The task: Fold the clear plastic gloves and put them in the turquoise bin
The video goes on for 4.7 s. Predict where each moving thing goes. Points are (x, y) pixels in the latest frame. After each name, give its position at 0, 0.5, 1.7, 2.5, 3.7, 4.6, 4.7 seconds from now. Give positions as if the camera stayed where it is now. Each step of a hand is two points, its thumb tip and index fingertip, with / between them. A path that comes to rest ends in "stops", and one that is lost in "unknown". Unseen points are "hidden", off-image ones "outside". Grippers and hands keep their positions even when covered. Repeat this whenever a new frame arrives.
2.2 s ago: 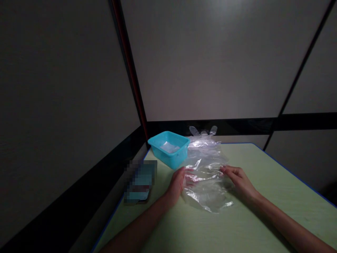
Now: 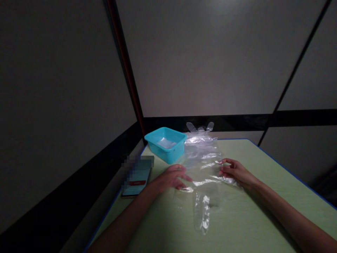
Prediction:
clear plastic glove: (205, 188) (203, 185) (215, 202) (219, 201) (218, 197) (217, 199) (216, 199)
left hand: (187, 171)/(185, 172) (179, 164)/(175, 158) (192, 185)/(193, 178) (190, 180)/(194, 174) (200, 189)/(196, 169) (215, 215)/(198, 183) (215, 218)/(197, 184)
right hand: (219, 167)/(220, 164) (218, 176)/(220, 168) (211, 193)/(204, 171) (204, 198)/(197, 174) (220, 185)/(217, 168) unknown

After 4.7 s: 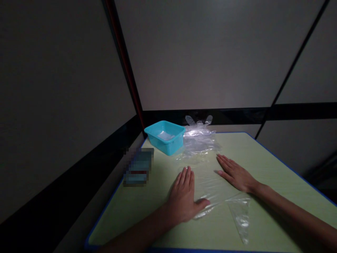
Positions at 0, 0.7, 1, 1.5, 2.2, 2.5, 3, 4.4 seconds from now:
left hand: (210, 202)/(194, 173) (208, 203)/(198, 174) (209, 205)/(193, 173) (205, 204)/(192, 171) (244, 235)/(231, 201) (228, 229)/(231, 199) (228, 231)/(239, 221) (236, 216)/(215, 188)

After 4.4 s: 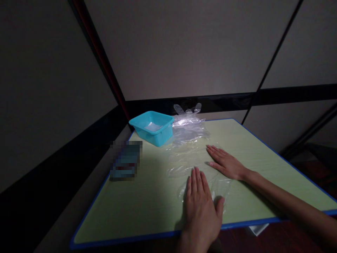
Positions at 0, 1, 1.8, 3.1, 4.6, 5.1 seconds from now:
clear plastic glove: (201, 169) (201, 168) (204, 168) (200, 182) (198, 176) (198, 177)
left hand: (223, 197)/(203, 174) (227, 200)/(202, 175) (224, 204)/(202, 175) (191, 200)/(196, 181) (203, 217)/(210, 197) (211, 227)/(212, 190)
right hand: (209, 165)/(206, 150) (203, 176)/(199, 158) (228, 159)/(225, 144) (213, 190)/(202, 172) (222, 192)/(213, 189) (235, 217)/(218, 197)

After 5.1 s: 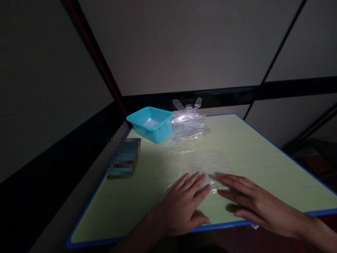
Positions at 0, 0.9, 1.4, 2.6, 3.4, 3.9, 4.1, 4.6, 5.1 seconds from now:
clear plastic glove: (198, 174) (198, 172) (200, 171) (194, 178) (193, 179) (195, 179) stops
left hand: (211, 225)/(213, 187) (208, 204)/(206, 175) (208, 204)/(206, 173) (172, 155)/(178, 147) (178, 152)/(181, 146) (185, 163)/(190, 152) (195, 174)/(195, 154) (198, 178)/(195, 159) (197, 178)/(194, 157)
right hand: (236, 214)/(218, 194) (230, 231)/(208, 189) (253, 231)/(231, 189) (191, 155)/(186, 145) (198, 156)/(185, 143) (202, 152)/(190, 141) (200, 152)/(191, 140) stops

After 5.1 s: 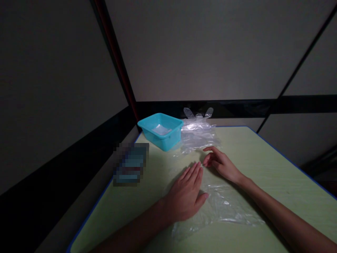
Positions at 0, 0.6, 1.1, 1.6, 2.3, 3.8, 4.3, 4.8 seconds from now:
clear plastic glove: (207, 196) (208, 197) (208, 197) (211, 204) (207, 204) (212, 209) (214, 209) (213, 215)
left hand: (207, 195)/(205, 171) (207, 195)/(204, 170) (191, 178)/(194, 165) (194, 177)/(197, 162) (197, 175)/(203, 159) (201, 169)/(214, 176) (192, 159)/(209, 171) (198, 170)/(216, 185)
right hand: (213, 164)/(204, 153) (214, 165)/(204, 159) (239, 186)/(221, 179) (252, 236)/(229, 213) (216, 169)/(206, 167) (223, 170)/(234, 184) (233, 189)/(232, 194) outside/(215, 249)

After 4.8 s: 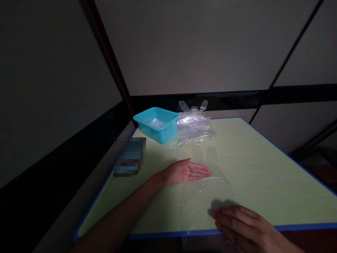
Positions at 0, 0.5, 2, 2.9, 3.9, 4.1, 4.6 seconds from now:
clear plastic glove: (206, 195) (201, 182) (204, 170) (202, 167) stops
left hand: (193, 158)/(209, 171) (193, 158)/(210, 175) (194, 158)/(207, 160) (190, 154)/(184, 140) (207, 189)/(207, 164) (208, 193)/(206, 166) (208, 198)/(212, 172)
right hand: (227, 240)/(207, 221) (222, 196)/(216, 204) (225, 167)/(219, 161) (220, 167)/(217, 157) (214, 195)/(204, 169) (214, 197)/(204, 169) (219, 177)/(210, 161)

